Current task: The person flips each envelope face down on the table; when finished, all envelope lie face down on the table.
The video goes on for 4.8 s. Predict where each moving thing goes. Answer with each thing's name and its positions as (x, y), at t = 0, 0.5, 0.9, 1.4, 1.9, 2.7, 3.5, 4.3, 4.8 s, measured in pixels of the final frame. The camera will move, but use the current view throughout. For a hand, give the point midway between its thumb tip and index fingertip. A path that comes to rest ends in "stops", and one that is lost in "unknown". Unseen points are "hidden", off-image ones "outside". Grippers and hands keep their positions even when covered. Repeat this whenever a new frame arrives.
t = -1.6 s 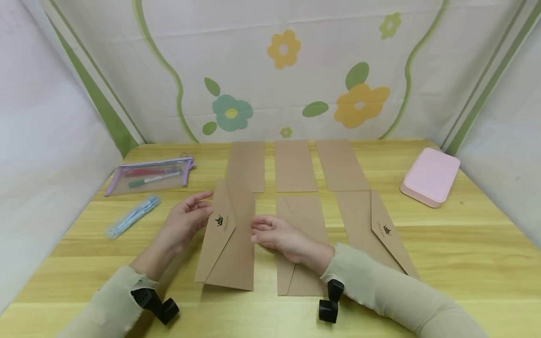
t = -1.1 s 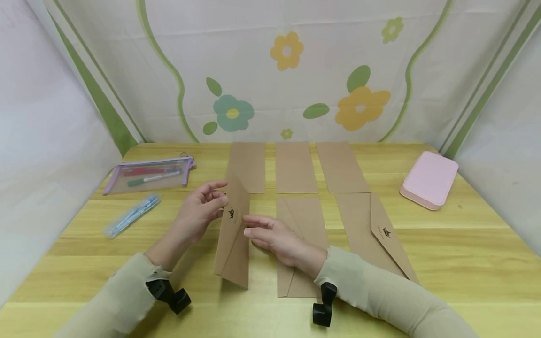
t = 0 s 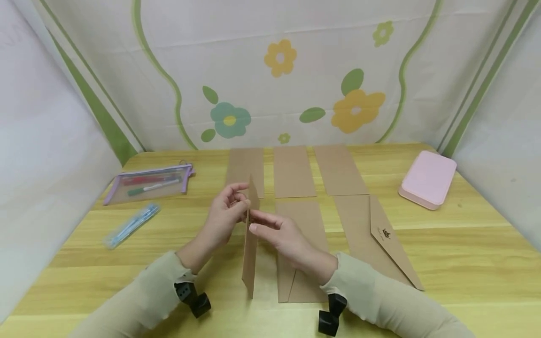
brown paper envelope: (250, 239) (250, 243) (251, 244) (246, 237) (245, 236) (238, 244) stops
left hand: (248, 196) (256, 198) (261, 204) (235, 193) (217, 213) (219, 224) (216, 231) (229, 221) (267, 228)
right hand: (248, 220) (252, 223) (261, 226) (268, 233) (268, 232) (263, 233) (259, 236) (266, 231) (295, 227)

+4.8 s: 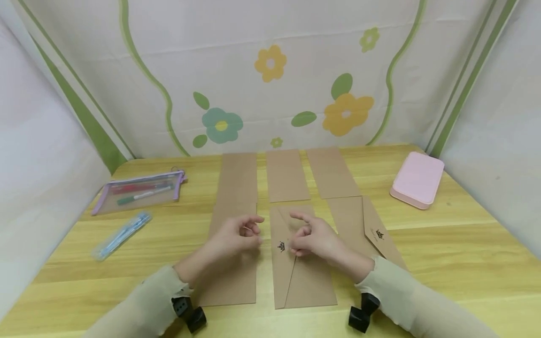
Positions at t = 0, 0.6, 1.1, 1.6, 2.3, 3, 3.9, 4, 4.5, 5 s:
brown paper envelope: (299, 255) (299, 255) (298, 253) (293, 248) (283, 239) (286, 241) (297, 242) (299, 241) (302, 235) (292, 219)
left hand: (261, 233) (276, 238) (276, 236) (272, 227) (274, 209) (282, 208) (293, 205) (296, 205) (281, 206) (260, 201)
right hand: (290, 231) (319, 239) (317, 241) (310, 241) (287, 237) (294, 231) (300, 240) (304, 238) (321, 229) (321, 224)

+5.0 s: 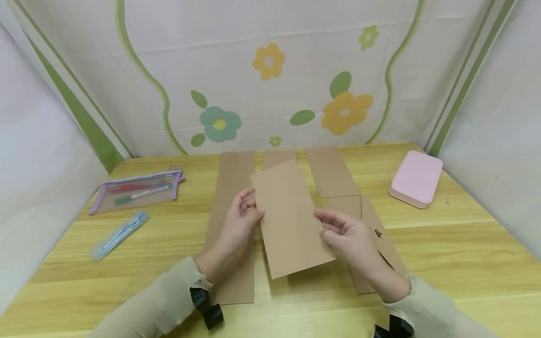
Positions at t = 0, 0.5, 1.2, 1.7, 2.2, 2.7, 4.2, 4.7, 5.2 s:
brown paper envelope: (290, 219) (285, 248) (287, 253) stops
left hand: (258, 201) (263, 220) (262, 233) (264, 235) (269, 233) (285, 228) (328, 213) (334, 215) (334, 214)
right hand: (319, 224) (314, 236) (311, 242) (310, 243) (311, 239) (331, 222) (385, 222) stops

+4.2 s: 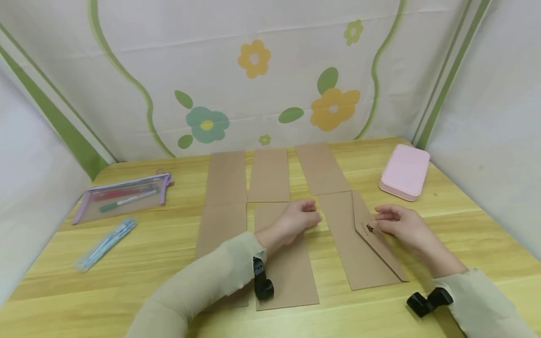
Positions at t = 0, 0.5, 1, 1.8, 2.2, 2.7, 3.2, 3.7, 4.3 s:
brown paper envelope: (358, 238) (355, 238) (354, 237) (352, 233) (347, 233) (344, 235) (343, 241) (336, 241) (341, 242)
left hand: (320, 211) (326, 212) (326, 211) (328, 210) (327, 206) (329, 203) (334, 205) (335, 203) (339, 203)
right hand: (376, 217) (372, 218) (373, 217) (361, 222) (350, 223) (345, 226) (342, 232) (331, 230) (347, 230)

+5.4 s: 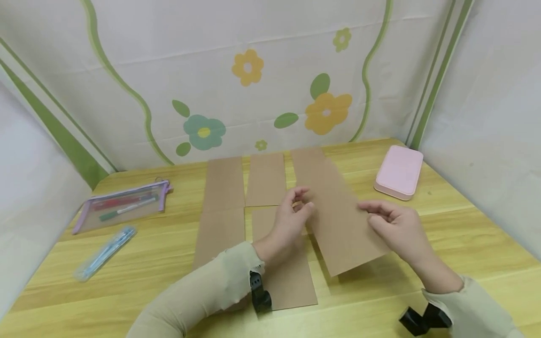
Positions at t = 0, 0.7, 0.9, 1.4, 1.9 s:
brown paper envelope: (337, 215) (335, 219) (341, 233) (343, 246) (345, 248)
left hand: (313, 197) (298, 194) (301, 202) (305, 213) (307, 217)
right hand: (367, 213) (362, 213) (362, 216) (360, 230) (360, 233)

